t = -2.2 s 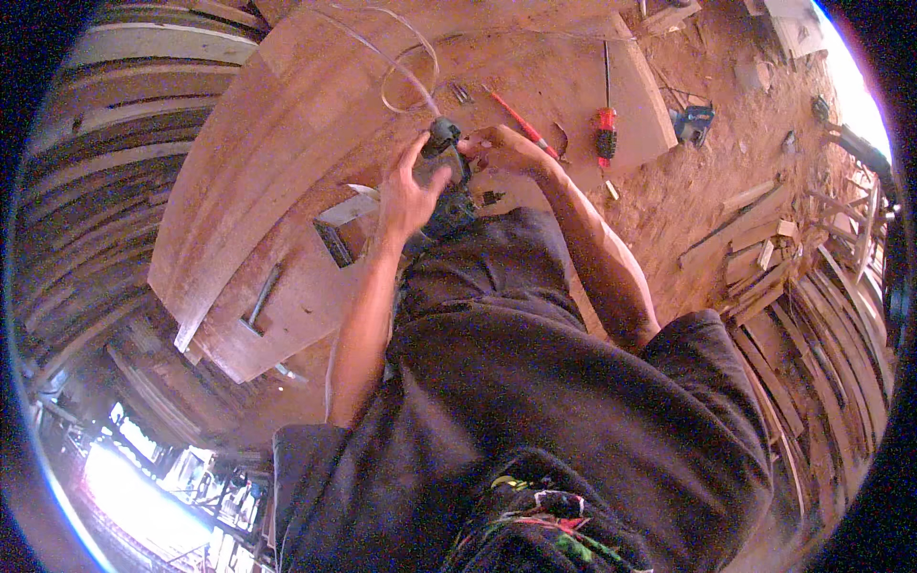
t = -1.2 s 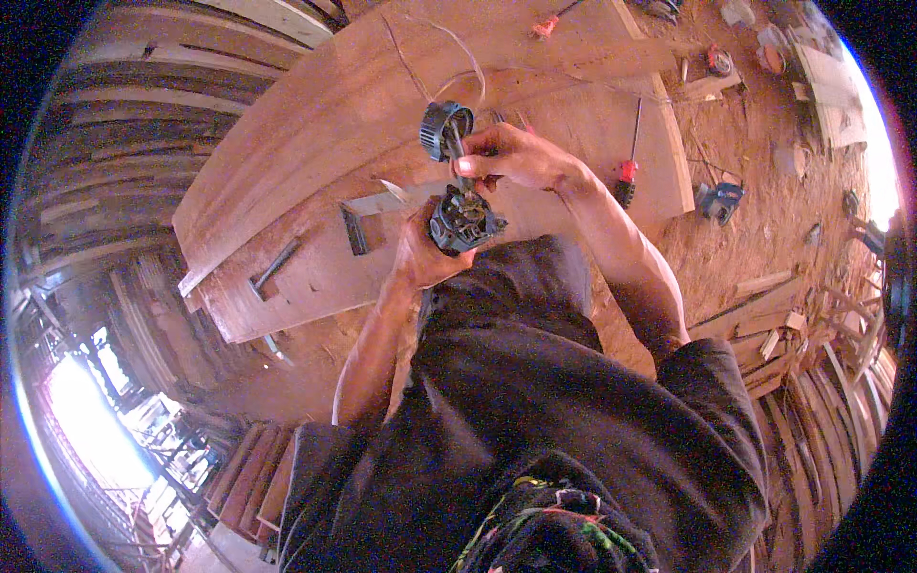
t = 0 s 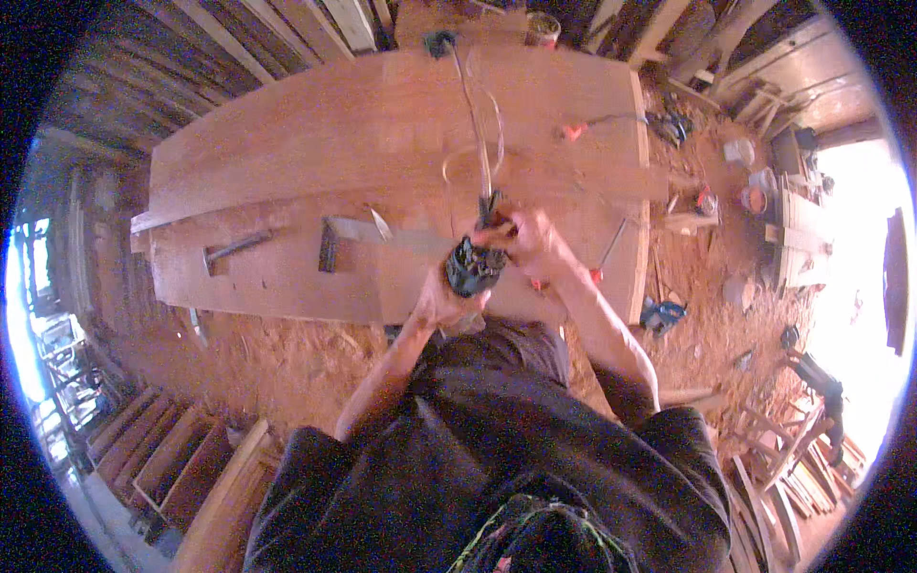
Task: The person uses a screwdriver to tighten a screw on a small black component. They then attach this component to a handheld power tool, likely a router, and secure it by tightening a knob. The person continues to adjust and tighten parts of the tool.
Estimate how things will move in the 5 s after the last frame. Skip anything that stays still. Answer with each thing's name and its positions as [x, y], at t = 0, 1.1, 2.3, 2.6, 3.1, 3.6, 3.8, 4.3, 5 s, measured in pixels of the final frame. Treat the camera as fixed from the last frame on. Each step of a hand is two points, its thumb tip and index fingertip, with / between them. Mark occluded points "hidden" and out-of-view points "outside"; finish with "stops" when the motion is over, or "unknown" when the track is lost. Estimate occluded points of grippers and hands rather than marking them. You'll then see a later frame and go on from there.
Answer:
dark teal trim router body: [471, 272] [469, 294] [445, 272] [445, 268] [445, 270] [453, 279] [457, 270] [465, 273] [467, 276]
black vented router end cap: [438, 44] [445, 39] [467, 148] [457, 168] [457, 185] [456, 205] [442, 215] [449, 242] [449, 276]
left hand: [485, 275]/[483, 250] [458, 279]/[467, 280] [462, 297]/[451, 251] [461, 293]/[453, 254] [462, 291]/[453, 252] [465, 288]/[459, 247] [469, 271]/[464, 231] [475, 270]/[469, 238] [492, 282]/[460, 241]
right hand: [482, 241]/[490, 232] [457, 36]/[467, 32] [493, 196]/[499, 145] [493, 207]/[496, 160] [498, 229]/[508, 174] [476, 263]/[515, 161] [474, 258]/[510, 162] [486, 283]/[518, 188] [479, 297]/[499, 223]

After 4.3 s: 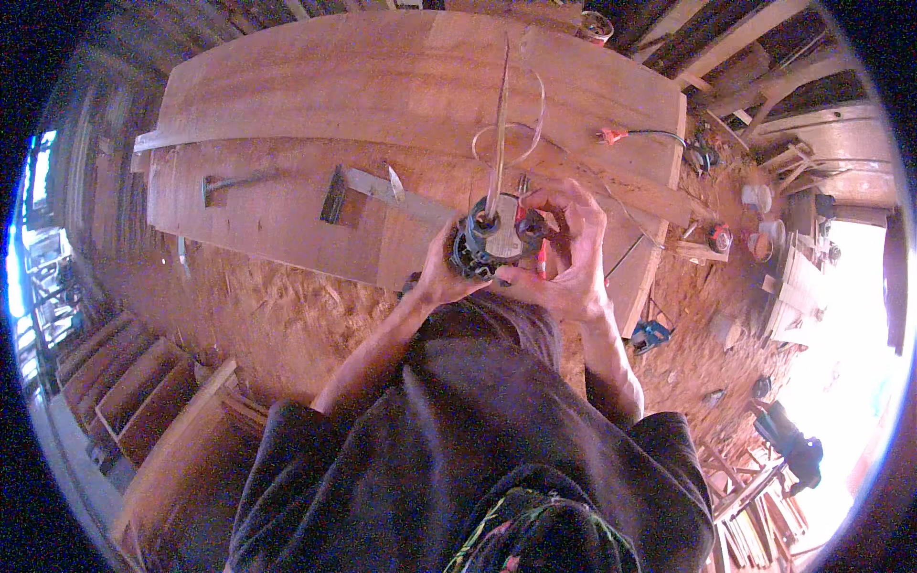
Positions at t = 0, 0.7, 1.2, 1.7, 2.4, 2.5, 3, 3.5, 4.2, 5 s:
dark teal trim router body: [470, 258] [470, 263] [463, 268] [460, 280] [463, 299] [456, 300] [451, 301] [463, 293] [447, 301] [485, 271]
black vented router end cap: [503, 232] [501, 250] [488, 257] [487, 262] [485, 280] [484, 283] [479, 286] [485, 283] [471, 288] [541, 258]
left hand: [485, 258]/[482, 223] [498, 273]/[474, 224] [447, 277]/[441, 246] [473, 238]/[467, 228] [471, 263]/[482, 249] [468, 263]/[482, 249] [468, 262]/[485, 244] [470, 264]/[486, 246] [445, 300]/[453, 245] [483, 302]/[477, 241]
right hand: [502, 277]/[559, 186] [489, 289]/[528, 217] [475, 292]/[510, 224] [475, 300]/[507, 223] [465, 318]/[493, 234] [465, 320]/[489, 237] [464, 313]/[485, 239] [483, 305]/[482, 239] [474, 316]/[481, 259] [561, 285]/[551, 232]

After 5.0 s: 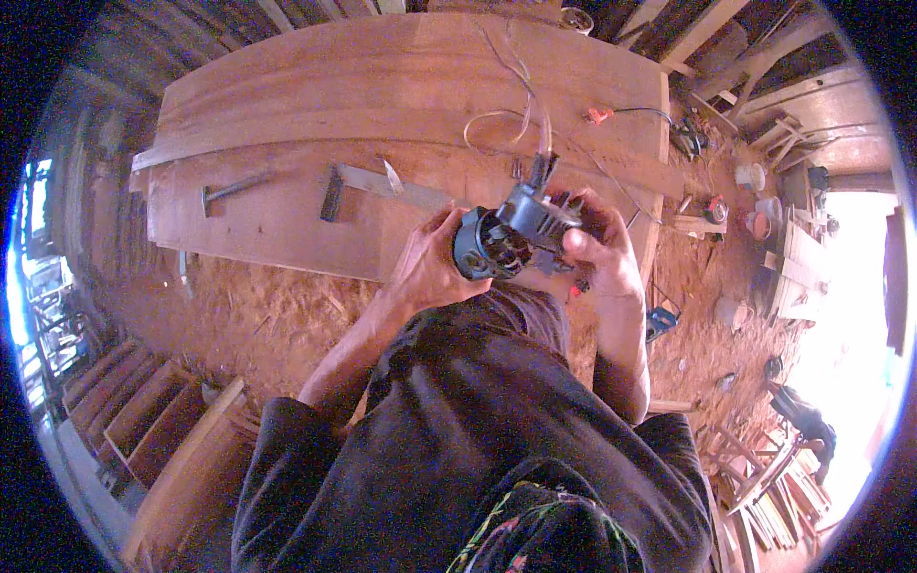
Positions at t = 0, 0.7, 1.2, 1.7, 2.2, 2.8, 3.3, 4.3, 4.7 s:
dark teal trim router body: [484, 246] [474, 228] [480, 219] [498, 223] [515, 260] [507, 265] stops
black vented router end cap: [537, 218] [550, 151] [550, 125] [554, 128] [541, 152] [521, 162] [508, 165] [506, 149] [502, 151]
left hand: [486, 278]/[475, 217] [494, 254]/[470, 205] [505, 242]/[474, 202] [526, 246]/[509, 214] [542, 291]/[538, 245] [528, 285]/[527, 253] [477, 226]/[448, 203] [503, 196]/[491, 183] [499, 189]/[484, 187]
right hand: [560, 240]/[545, 195] [586, 144]/[575, 144] [575, 126]/[573, 113] [570, 110]/[568, 113] [565, 143]/[549, 130] [581, 155]/[521, 136] [555, 171]/[521, 140] [562, 154]/[524, 148] [554, 148]/[518, 143]

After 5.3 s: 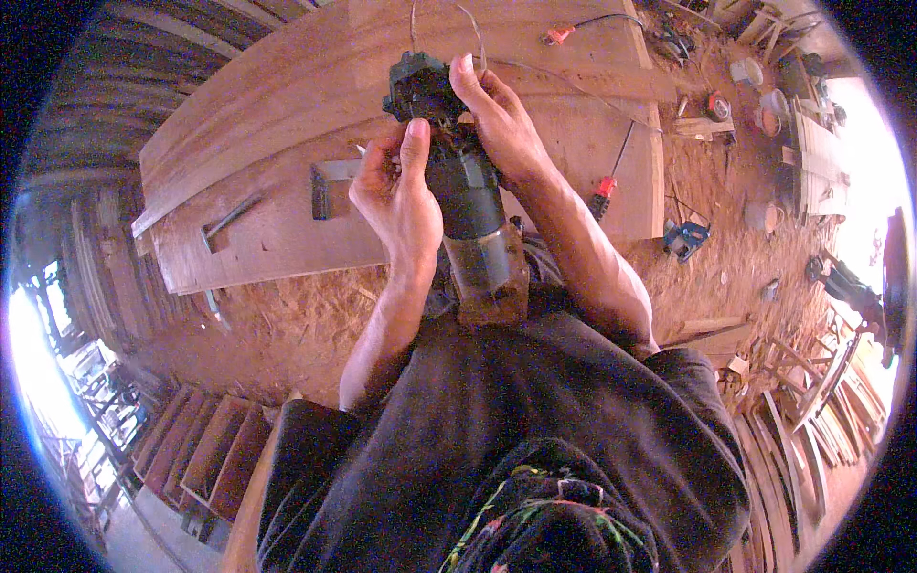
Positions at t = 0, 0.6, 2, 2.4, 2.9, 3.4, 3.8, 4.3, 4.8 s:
black vented router end cap: [423, 90] [422, 97] [438, 113] [437, 133] [425, 130] [434, 132] [436, 129] [447, 115] [443, 118]
left hand: [414, 123]/[421, 129] [419, 130]/[420, 129] [430, 138]/[434, 131] [429, 170]/[425, 152] [418, 182]/[422, 161] [421, 195]/[421, 172] [424, 182]/[433, 168] [444, 186]/[446, 173] [428, 161]/[424, 142]
right hand: [458, 59]/[441, 90] [460, 79]/[448, 91] [474, 105]/[451, 89] [472, 137]/[447, 112] [456, 151]/[432, 117] [460, 165]/[434, 126] [465, 159]/[437, 130] [486, 148]/[448, 119] [474, 119]/[462, 93]

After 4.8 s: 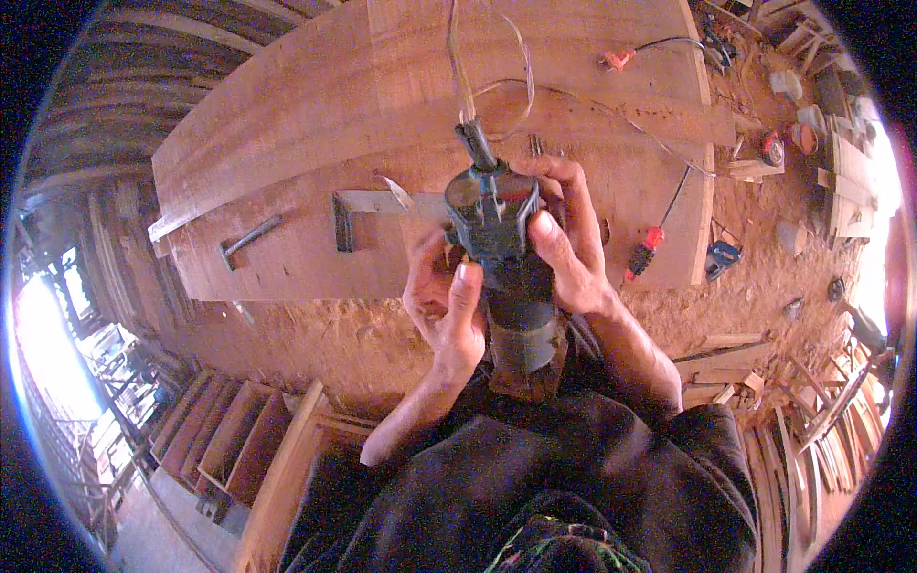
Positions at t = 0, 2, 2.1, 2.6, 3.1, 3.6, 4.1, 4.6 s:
dark teal trim router body: [519, 305] [524, 289] [529, 276] [516, 258] [513, 255] [502, 262] [506, 266] [503, 270]
black vented router end cap: [491, 209] [443, 38] stops
left hand: [472, 264]/[465, 221] [544, 319]/[527, 221] [553, 302]/[525, 207] [550, 286]/[509, 197] [502, 267]/[511, 203] [477, 264]/[515, 219] [494, 263]/[520, 215] [509, 257]/[517, 215]
right hand: [531, 221]/[514, 167] [594, 283]/[580, 192] [564, 310]/[558, 229] [555, 251]/[560, 217] [550, 244]/[550, 202] [533, 266]/[526, 226] [558, 301]/[546, 263] [543, 306]/[543, 253]

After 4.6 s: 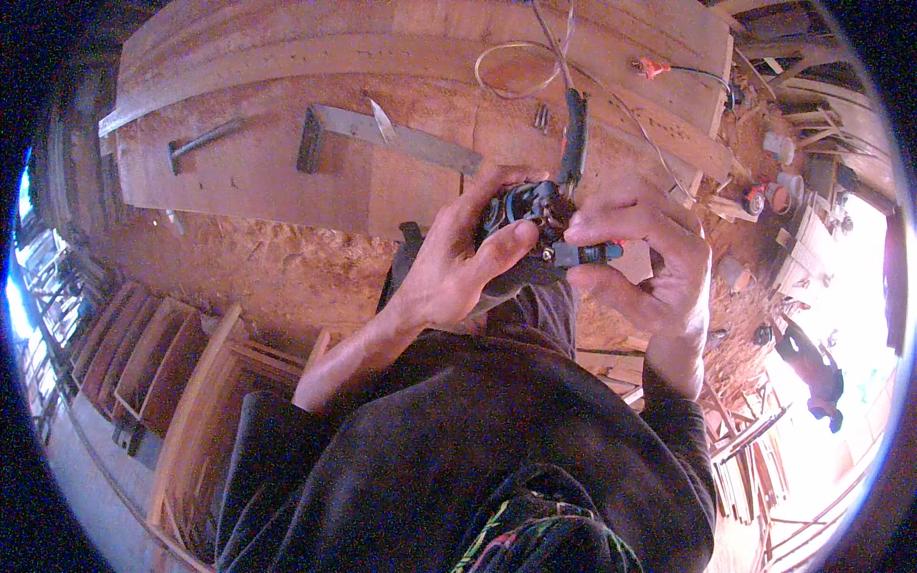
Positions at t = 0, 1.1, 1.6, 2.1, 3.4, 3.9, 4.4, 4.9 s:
dark teal trim router body: [521, 236] [525, 239] [524, 244] [522, 248] [523, 253] [514, 253] [512, 260] [510, 266]
left hand: [533, 225]/[536, 182] [527, 238]/[532, 202] [524, 243]/[533, 210] [508, 244]/[527, 205] [527, 249]/[533, 208] [532, 267]/[524, 203] [506, 267]/[519, 190] [474, 264]/[494, 188]
right hand: [562, 286]/[577, 233] [568, 285]/[579, 251] [560, 311]/[576, 266] [571, 297]/[561, 264] [562, 270]/[567, 237] [552, 278]/[554, 241] [560, 259]/[557, 205] [559, 246]/[550, 218]

